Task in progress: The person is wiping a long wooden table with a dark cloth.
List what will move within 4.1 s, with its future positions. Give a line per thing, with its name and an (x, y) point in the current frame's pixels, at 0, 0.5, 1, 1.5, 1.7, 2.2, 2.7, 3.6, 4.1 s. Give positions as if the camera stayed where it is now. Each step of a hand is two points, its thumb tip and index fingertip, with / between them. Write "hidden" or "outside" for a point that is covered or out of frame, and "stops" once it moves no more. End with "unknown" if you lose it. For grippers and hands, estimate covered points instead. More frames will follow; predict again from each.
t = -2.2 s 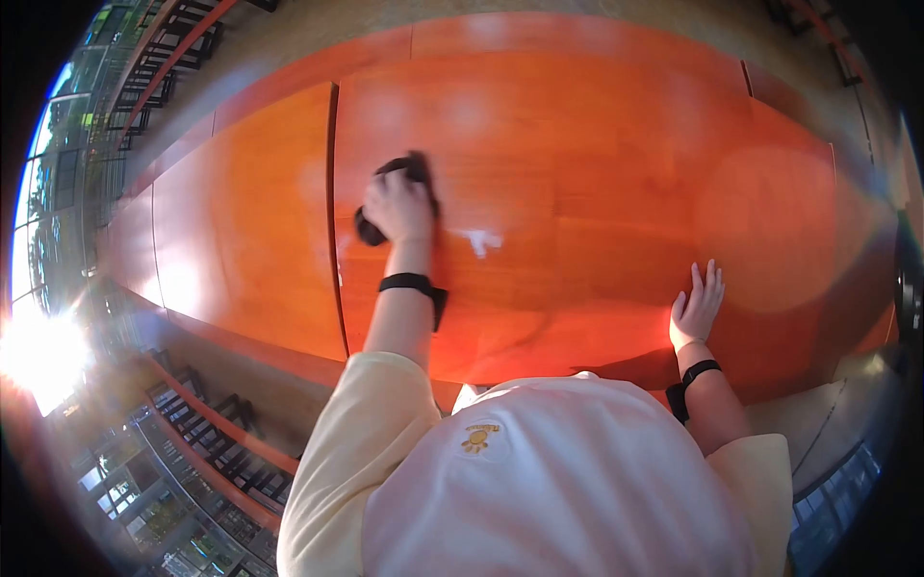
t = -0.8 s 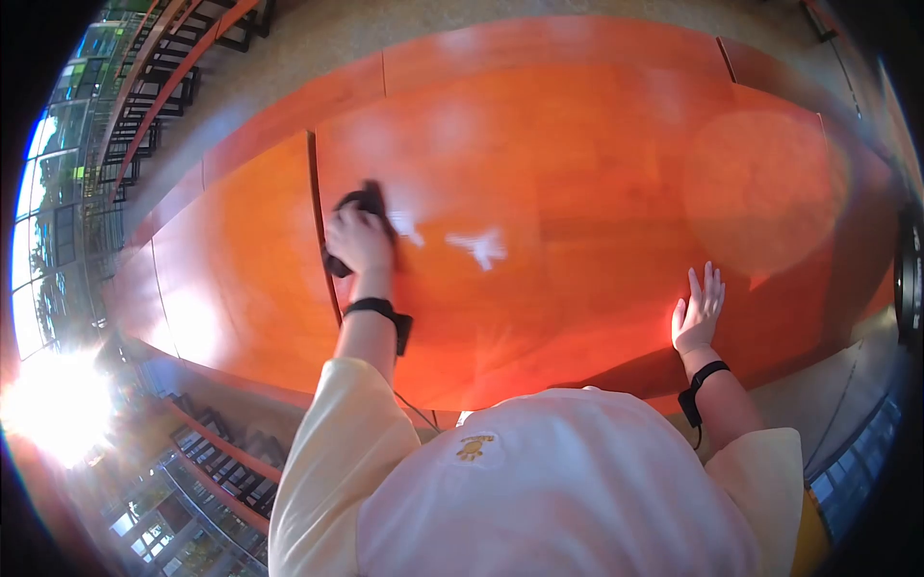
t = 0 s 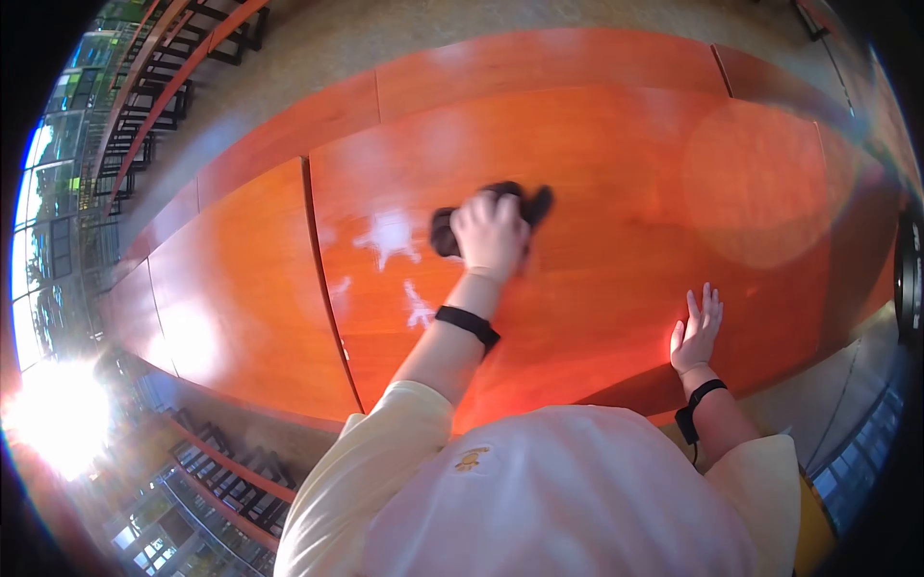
dark brown cloth: (488, 216) (310, 217) (395, 173) (502, 148) (416, 130) (375, 133) (474, 333) (483, 401) (591, 413)
left hand: (528, 220)/(529, 204) (314, 198)/(308, 192) (411, 165)/(409, 152) (526, 141)/(527, 128) (431, 113)/(431, 104) (400, 107)/(395, 104) (498, 347)/(501, 338) (508, 408)/(504, 405) (619, 408)/(617, 408)

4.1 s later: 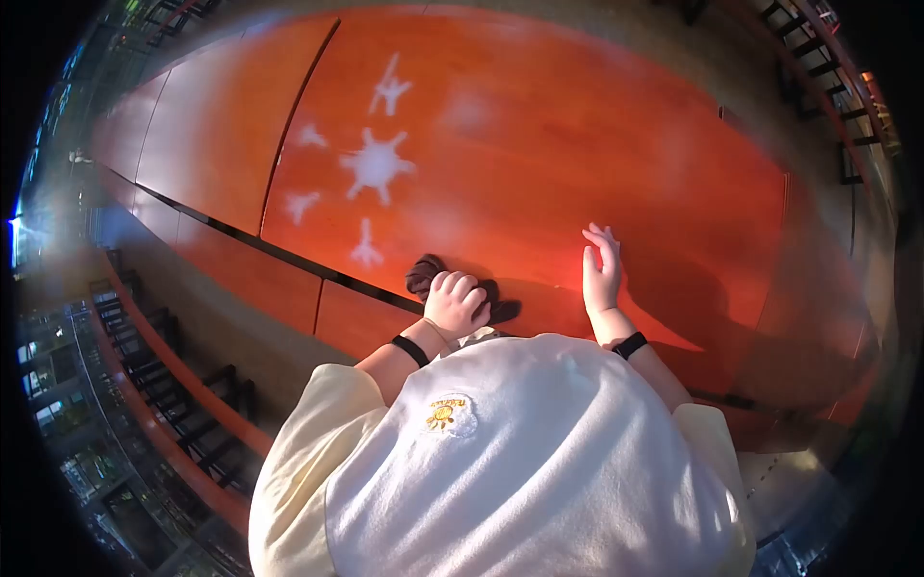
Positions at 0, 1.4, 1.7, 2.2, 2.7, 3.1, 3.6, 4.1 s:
dark brown cloth: (453, 288) (382, 192) (428, 287) (549, 293) (456, 219) (398, 179) (525, 243) (451, 156)
left hand: (484, 302)/(480, 293) (394, 180)/(387, 171) (442, 285)/(440, 274) (565, 289)/(565, 276) (459, 194)/(444, 190) (394, 155)/(379, 156) (559, 237)/(549, 234) (469, 128)/(458, 133)
right hand: (587, 245)/(588, 229) (672, 292)/(677, 266) (670, 292)/(677, 266) (668, 293)/(677, 266) (676, 252)/(685, 221) (684, 260)/(691, 227) stops

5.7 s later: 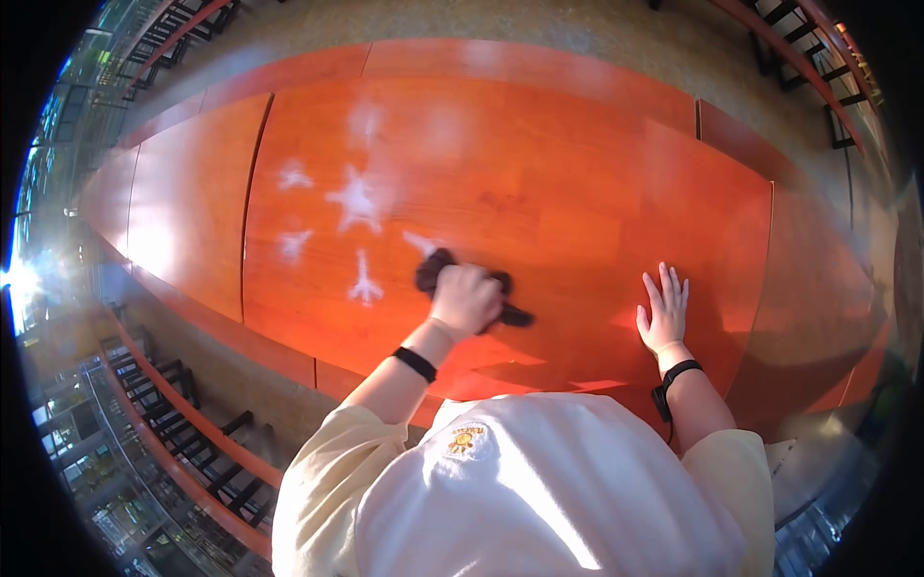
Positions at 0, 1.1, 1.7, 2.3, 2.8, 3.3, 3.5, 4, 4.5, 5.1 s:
dark brown cloth: (468, 290) (403, 185) (403, 160) (391, 100) (480, 164) (445, 97) (503, 225) (459, 86) (549, 230) (503, 360)
left hand: (497, 294)/(491, 287) (417, 162)/(408, 164) (417, 141)/(407, 144) (401, 76)/(392, 75) (499, 158)/(494, 153) (468, 79)/(457, 78) (521, 250)/(523, 236) (487, 67)/(471, 62) (567, 266)/(573, 256) (521, 383)/(525, 376)

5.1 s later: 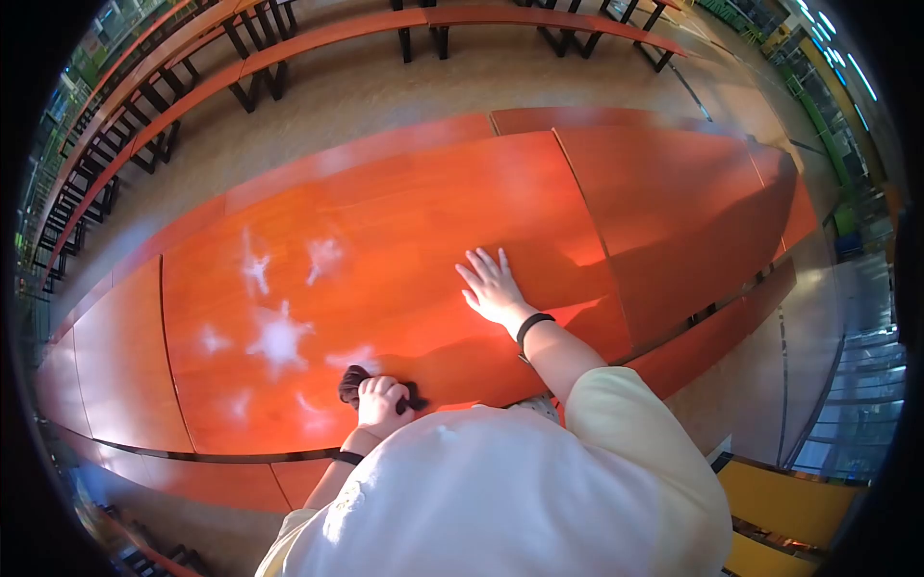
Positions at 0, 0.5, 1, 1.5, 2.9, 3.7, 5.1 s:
dark brown cloth: (378, 389) (429, 396) (478, 383) (345, 404) (521, 350) (372, 394) (310, 332)
left hand: (406, 404)/(403, 395) (456, 392)/(449, 390) (502, 376)/(496, 370) (331, 384)/(322, 389) (535, 350)/(521, 326) (367, 373)/(350, 372) (285, 304)/(277, 318)
right hand: (467, 286)/(460, 261) (642, 288)/(657, 274) (624, 276)/(628, 255) (612, 275)/(606, 255) (564, 287)/(557, 268) (574, 265)/(574, 244) (582, 265)/(581, 240)

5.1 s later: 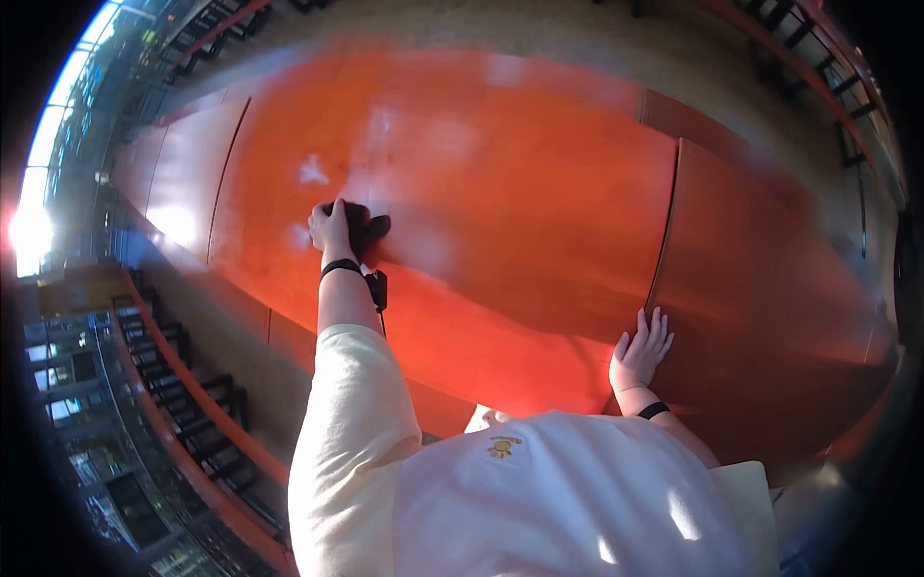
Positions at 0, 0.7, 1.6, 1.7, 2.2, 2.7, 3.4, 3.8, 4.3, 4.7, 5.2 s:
dark brown cloth: (349, 229) (552, 401) (593, 400) (579, 386) (449, 304) (454, 298) (626, 285) (620, 240) (672, 274) (531, 279) (617, 361)
left hand: (337, 196)/(328, 203) (573, 392)/(567, 383) (615, 390)/(610, 379) (595, 368)/(585, 356) (449, 268)/(434, 267) (464, 267)/(450, 265) (651, 287)/(642, 280) (647, 228)/(637, 221) (692, 276)/(692, 254) (548, 264)/(544, 253) (629, 362)/(637, 348)
right hand: (627, 329)/(644, 305) (661, 340)/(663, 316) (665, 347)/(664, 325) (666, 347)/(666, 325) (697, 367)/(696, 347) (685, 421)/(706, 407) (677, 428)/(701, 413) stops

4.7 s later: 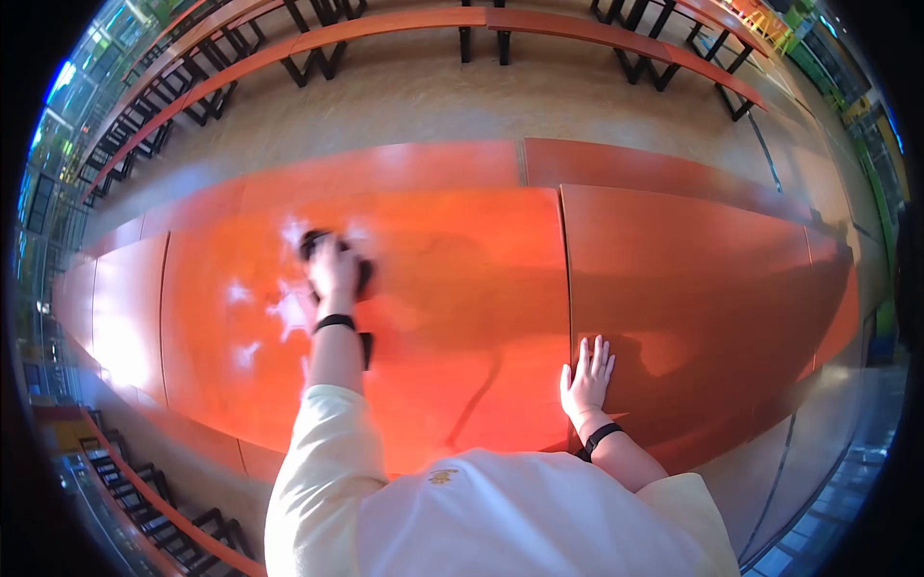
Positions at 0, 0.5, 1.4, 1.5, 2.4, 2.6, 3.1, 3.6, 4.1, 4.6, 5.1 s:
dark brown cloth: (335, 264) (430, 305) (396, 347) (332, 361) (556, 441) (571, 441) (581, 424) (631, 414) (691, 381) (705, 400) (657, 409)
left hand: (343, 246)/(339, 239) (442, 301)/(446, 285) (403, 335)/(401, 320) (334, 344)/(328, 330) (575, 434)/(557, 420) (595, 432)/(579, 417) (596, 418)/(587, 402) (649, 412)/(651, 392) (701, 377)/(704, 358) (709, 393)/(709, 378) (662, 398)/(656, 385)
right hand: (565, 365)/(586, 337) (566, 362)/(587, 335) (575, 360)/(586, 335) (575, 360)/(585, 336) (713, 374)/(723, 352) (715, 374)/(727, 351) unknown

